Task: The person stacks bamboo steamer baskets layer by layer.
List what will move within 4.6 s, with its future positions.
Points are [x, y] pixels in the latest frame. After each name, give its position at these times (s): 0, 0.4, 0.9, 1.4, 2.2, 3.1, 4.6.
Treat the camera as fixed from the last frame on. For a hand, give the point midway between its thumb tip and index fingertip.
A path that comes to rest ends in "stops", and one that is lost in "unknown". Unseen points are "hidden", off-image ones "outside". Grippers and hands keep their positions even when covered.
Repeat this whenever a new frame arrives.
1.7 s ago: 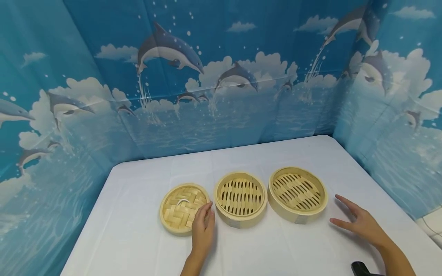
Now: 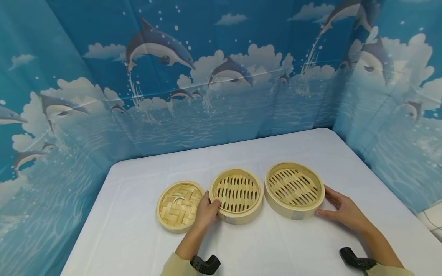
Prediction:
round slatted bamboo steamer basket: [236, 195] [235, 193] [238, 167] [281, 163] [293, 174] [294, 173] [298, 177]
left hand: [222, 194] [221, 194] [225, 172] [265, 165] [277, 172] [279, 170] [280, 170]

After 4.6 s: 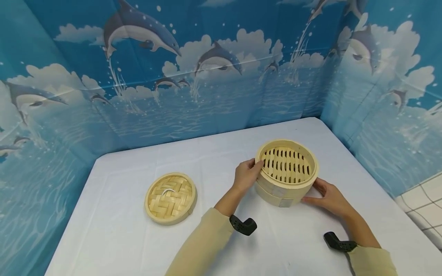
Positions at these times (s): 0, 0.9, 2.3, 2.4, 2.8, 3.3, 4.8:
woven bamboo steamer lid: [171, 198] [171, 198] [171, 198] [171, 198] [171, 198] [170, 196] [202, 171]
left hand: [269, 161] [270, 167] [247, 169] [232, 171] [173, 179] [174, 187] [203, 160]

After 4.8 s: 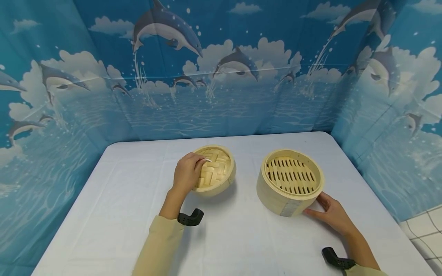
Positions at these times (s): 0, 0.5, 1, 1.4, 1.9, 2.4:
woven bamboo steamer lid: [211, 169] [247, 153] [280, 154] [296, 161] [302, 166] [298, 168]
left hand: [212, 159] [249, 142] [281, 142] [297, 151] [302, 155] [297, 161]

